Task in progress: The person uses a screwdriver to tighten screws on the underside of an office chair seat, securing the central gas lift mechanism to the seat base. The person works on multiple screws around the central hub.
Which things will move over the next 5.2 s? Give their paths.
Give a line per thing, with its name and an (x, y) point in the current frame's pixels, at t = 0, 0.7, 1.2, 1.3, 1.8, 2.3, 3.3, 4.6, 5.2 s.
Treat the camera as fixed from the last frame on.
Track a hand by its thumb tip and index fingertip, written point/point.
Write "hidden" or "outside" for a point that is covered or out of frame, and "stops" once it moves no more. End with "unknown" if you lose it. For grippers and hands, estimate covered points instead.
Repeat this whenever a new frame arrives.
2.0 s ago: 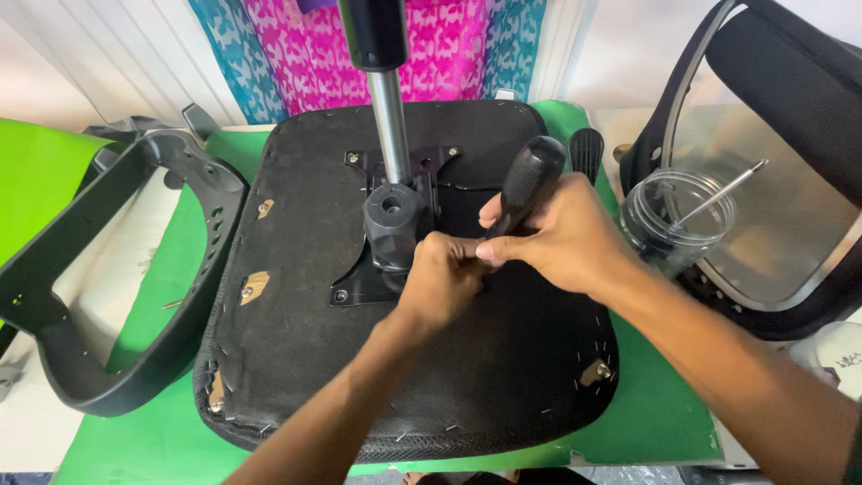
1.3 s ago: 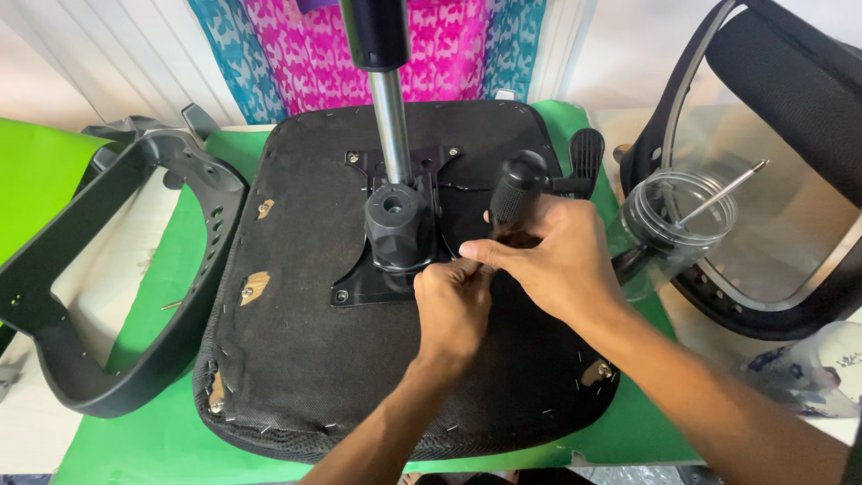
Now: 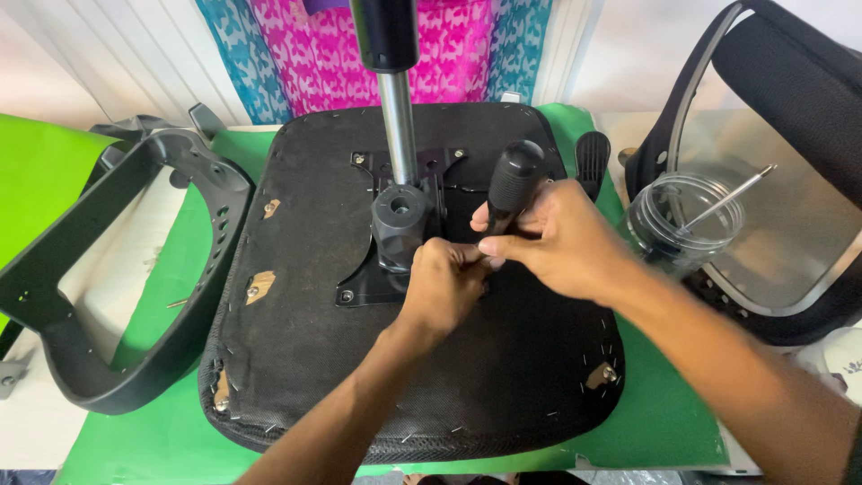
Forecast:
black-handled screwdriver: (502, 212) (518, 221) (517, 212) (522, 213) (509, 209) (513, 207) (517, 222) (494, 227) (509, 219)
left hand: (497, 261)/(498, 269) (500, 260)/(502, 263) (503, 259)/(493, 269) (504, 264)/(497, 271) (502, 254)/(501, 264) (492, 253)/(497, 253) (498, 266)/(502, 263) (479, 268)/(475, 283) (498, 263)/(485, 279)
right hand: (486, 250)/(479, 223) (485, 250)/(502, 238) (503, 255)/(485, 231) (503, 253)/(485, 232) (488, 243)/(489, 220) (495, 244)/(489, 213) (491, 258)/(474, 226) (475, 259)/(486, 242) (498, 258)/(477, 227)

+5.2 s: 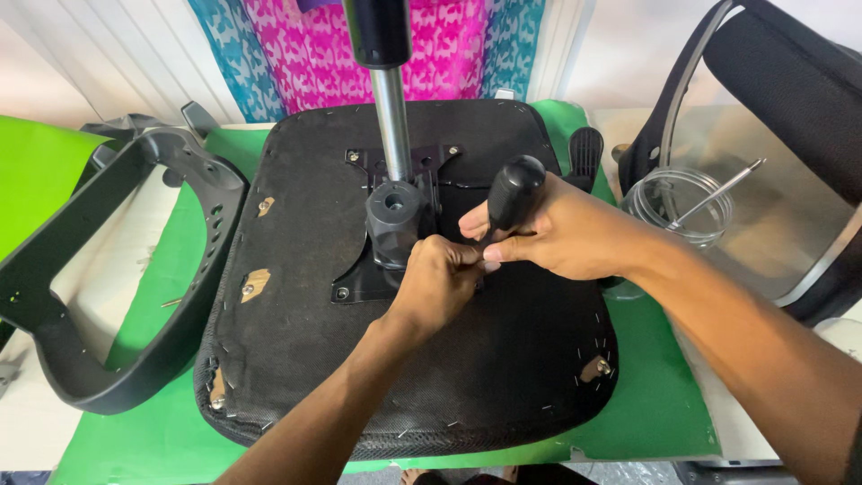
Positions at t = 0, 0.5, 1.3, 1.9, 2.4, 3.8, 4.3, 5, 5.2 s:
black-handled screwdriver: (501, 220) (494, 200) (503, 201) (507, 203) (513, 207) (500, 203) (508, 205) (500, 217) (511, 212)
left hand: (491, 263)/(478, 279) (493, 253)/(490, 258) (492, 248)/(497, 256) (491, 250)/(491, 251) (500, 256)/(499, 268) (493, 253)/(492, 263) (499, 254)/(498, 257) (500, 263)/(496, 269) (503, 252)/(497, 260)
right hand: (491, 258)/(470, 228) (480, 230)/(476, 207) (487, 231)/(489, 207) (490, 238)/(503, 220) (499, 240)/(474, 207) (480, 234)/(481, 199) (496, 243)/(483, 209) (494, 254)/(475, 231) (482, 239)/(486, 213)

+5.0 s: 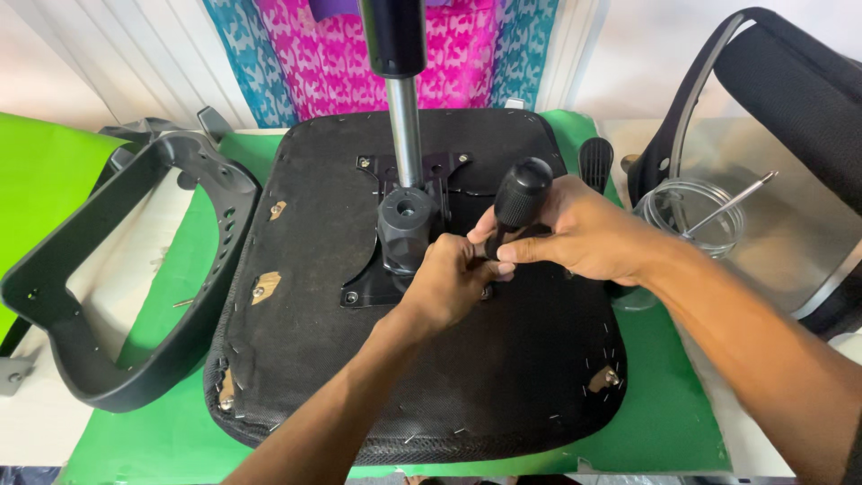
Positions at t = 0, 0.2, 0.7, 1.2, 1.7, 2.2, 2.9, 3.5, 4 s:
left hand: (508, 268)/(504, 275) (512, 258)/(505, 265) (512, 262)/(507, 275) (505, 260)/(505, 265) (509, 261)/(494, 282) (511, 258)/(511, 245) (506, 254)/(490, 274) (509, 270)/(508, 274) (503, 262)/(493, 286)
right hand: (503, 260)/(484, 236) (491, 244)/(495, 218) (509, 246)/(501, 213) (482, 247)/(495, 228) (509, 265)/(492, 240) (491, 251)/(508, 219) (495, 250)/(501, 223) (514, 266)/(497, 239) (490, 258)/(508, 232)

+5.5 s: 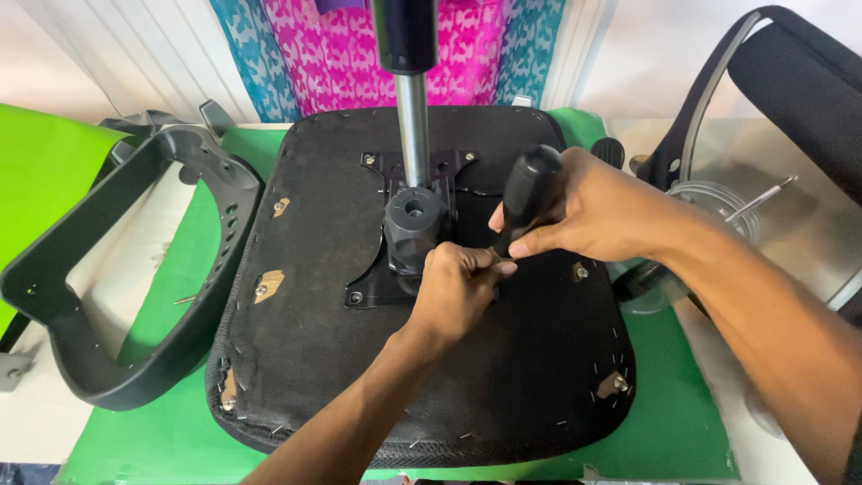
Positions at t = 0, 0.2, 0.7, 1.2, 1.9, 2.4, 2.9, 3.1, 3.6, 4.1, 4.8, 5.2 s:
black-handled screwdriver: (516, 216) (522, 222) (513, 219) (547, 232) (507, 210) (511, 207) (535, 208) (544, 213) (529, 213) (543, 228) (517, 230) (522, 230)
left hand: (511, 268)/(511, 275) (514, 274)/(503, 287) (503, 267)/(502, 277) (519, 281)/(519, 282) (513, 258)/(513, 266) (503, 251)/(504, 254) (518, 259)/(514, 271) (523, 264)/(518, 276) (524, 258)/(524, 258) (524, 277)/(516, 287) (510, 273)/(507, 283) (520, 276)/(519, 283)
right hand: (519, 254)/(499, 223) (523, 260)/(499, 238) (487, 254)/(496, 229) (534, 280)/(490, 256) (497, 247)/(498, 219) (487, 256)/(493, 205) (521, 246)/(510, 208) (536, 254)/(509, 220) (504, 252)/(513, 220) (530, 273)/(506, 252) (506, 269)/(498, 259) (507, 268)/(494, 250)

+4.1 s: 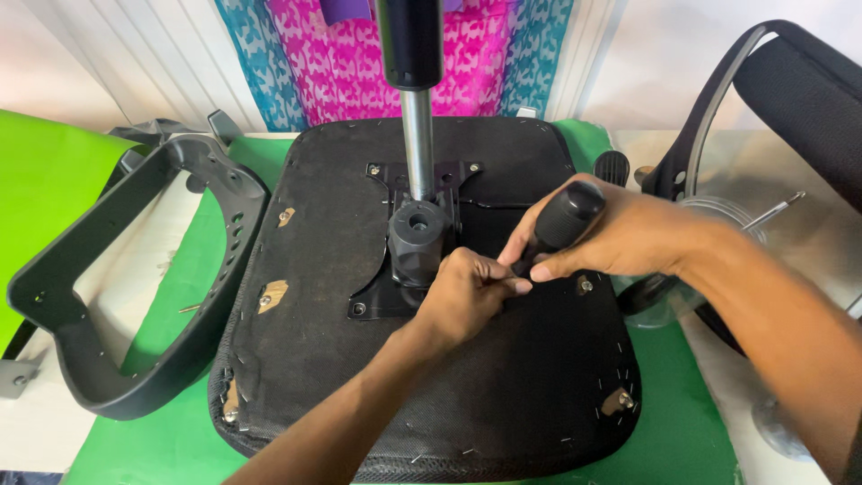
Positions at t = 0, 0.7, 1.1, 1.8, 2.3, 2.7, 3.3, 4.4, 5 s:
black-handled screwdriver: (545, 238) (519, 240) (524, 241) (527, 238) (525, 236) (521, 236) (521, 232) (526, 215) (541, 221)
left hand: (527, 287)/(519, 297) (513, 284)/(510, 293) (523, 286)/(522, 293) (517, 282)/(520, 287) (512, 272)/(509, 282) (515, 280)/(516, 285) (517, 273)/(515, 287) (523, 264)/(521, 270) (526, 271)/(524, 263)
right hand: (533, 284)/(508, 263) (508, 281)/(500, 270) (509, 280)/(496, 261) (520, 279)/(499, 242) (487, 265)/(507, 244) (508, 283)/(492, 259) (496, 263)/(511, 244) (507, 246)/(509, 222) (510, 252)/(515, 218)

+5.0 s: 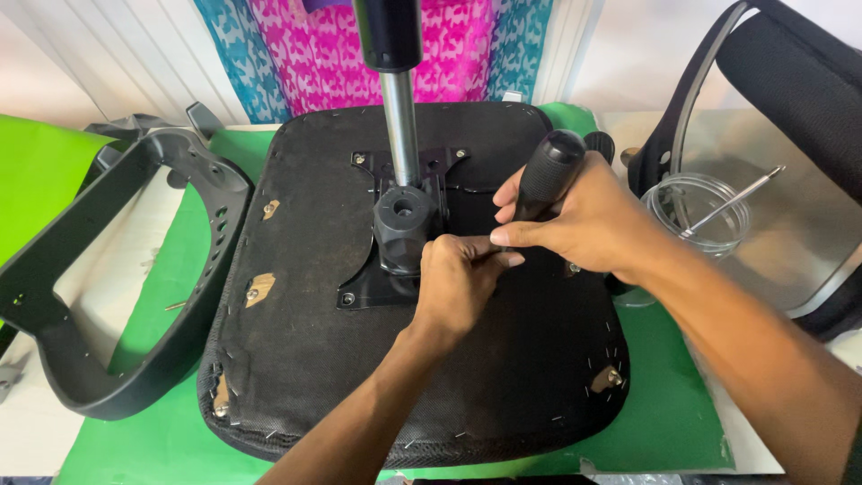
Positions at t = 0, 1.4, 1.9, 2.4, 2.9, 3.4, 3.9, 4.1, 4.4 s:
black-handled screwdriver: (529, 207) (531, 213) (536, 209) (521, 211) (526, 216) (508, 210) (525, 222) (533, 221) (527, 217)
left hand: (516, 258)/(514, 251) (522, 257)/(519, 242) (520, 259)/(521, 258) (510, 255)/(505, 267) (512, 262)/(503, 274) (501, 254)/(498, 266) (511, 269)/(501, 279) (518, 268)/(514, 273) (509, 258)/(501, 271)
right hand: (498, 239)/(503, 205) (513, 251)/(513, 218) (515, 239)/(513, 204) (491, 243)/(504, 224) (517, 264)/(504, 238) (490, 245)/(505, 222) (521, 260)/(509, 231) (530, 261)/(506, 231) (493, 245)/(506, 223)

